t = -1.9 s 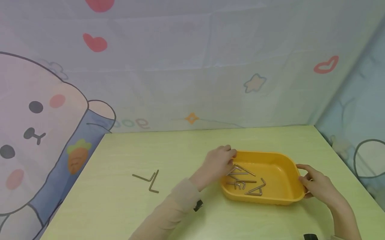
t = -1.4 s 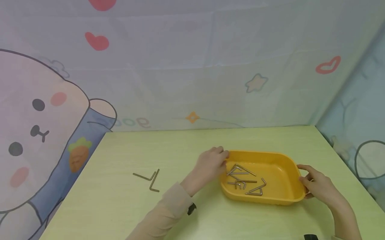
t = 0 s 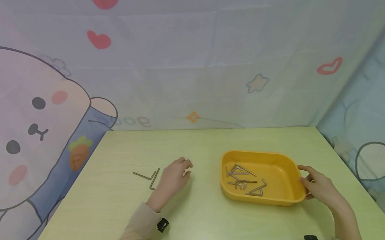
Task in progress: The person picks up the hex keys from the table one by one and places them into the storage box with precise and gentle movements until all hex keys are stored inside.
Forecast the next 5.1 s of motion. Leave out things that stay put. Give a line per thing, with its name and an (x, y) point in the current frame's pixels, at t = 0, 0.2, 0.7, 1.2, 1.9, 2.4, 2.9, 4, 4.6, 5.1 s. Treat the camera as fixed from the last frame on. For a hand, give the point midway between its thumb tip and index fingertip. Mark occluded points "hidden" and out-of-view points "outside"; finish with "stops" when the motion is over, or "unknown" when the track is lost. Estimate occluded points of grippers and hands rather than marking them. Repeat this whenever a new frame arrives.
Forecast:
long silver L-shaped hex key: (154, 180) (154, 180) hidden hidden hidden (158, 173) (160, 173) (182, 169) (200, 160) (220, 156)
left hand: (190, 167) (184, 169) (169, 174) (159, 175) (156, 174) (155, 173) (156, 175) (177, 169) (194, 162) (212, 157)

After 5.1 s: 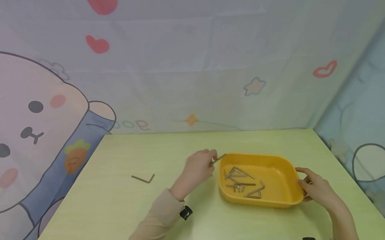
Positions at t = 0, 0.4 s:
long silver L-shaped hex key: (218, 159) (230, 158)
left hand: (210, 160) (221, 159)

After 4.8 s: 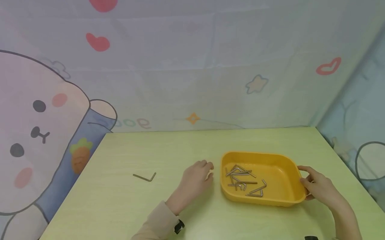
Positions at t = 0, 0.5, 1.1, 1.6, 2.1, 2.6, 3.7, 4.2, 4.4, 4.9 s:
silver L-shaped hex key: (146, 179) (146, 179) (146, 179) (146, 179) (134, 178) (133, 177) hidden hidden hidden hidden
left hand: (209, 169) (191, 174) (171, 175) (161, 172) (158, 172) (158, 170) (159, 167) (162, 166) (165, 166) (175, 168)

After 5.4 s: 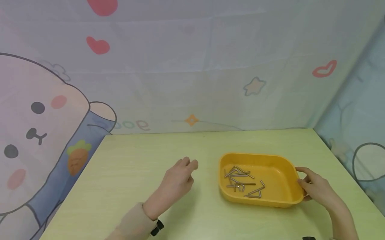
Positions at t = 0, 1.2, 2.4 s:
left hand: (189, 170) (219, 166) (244, 170)

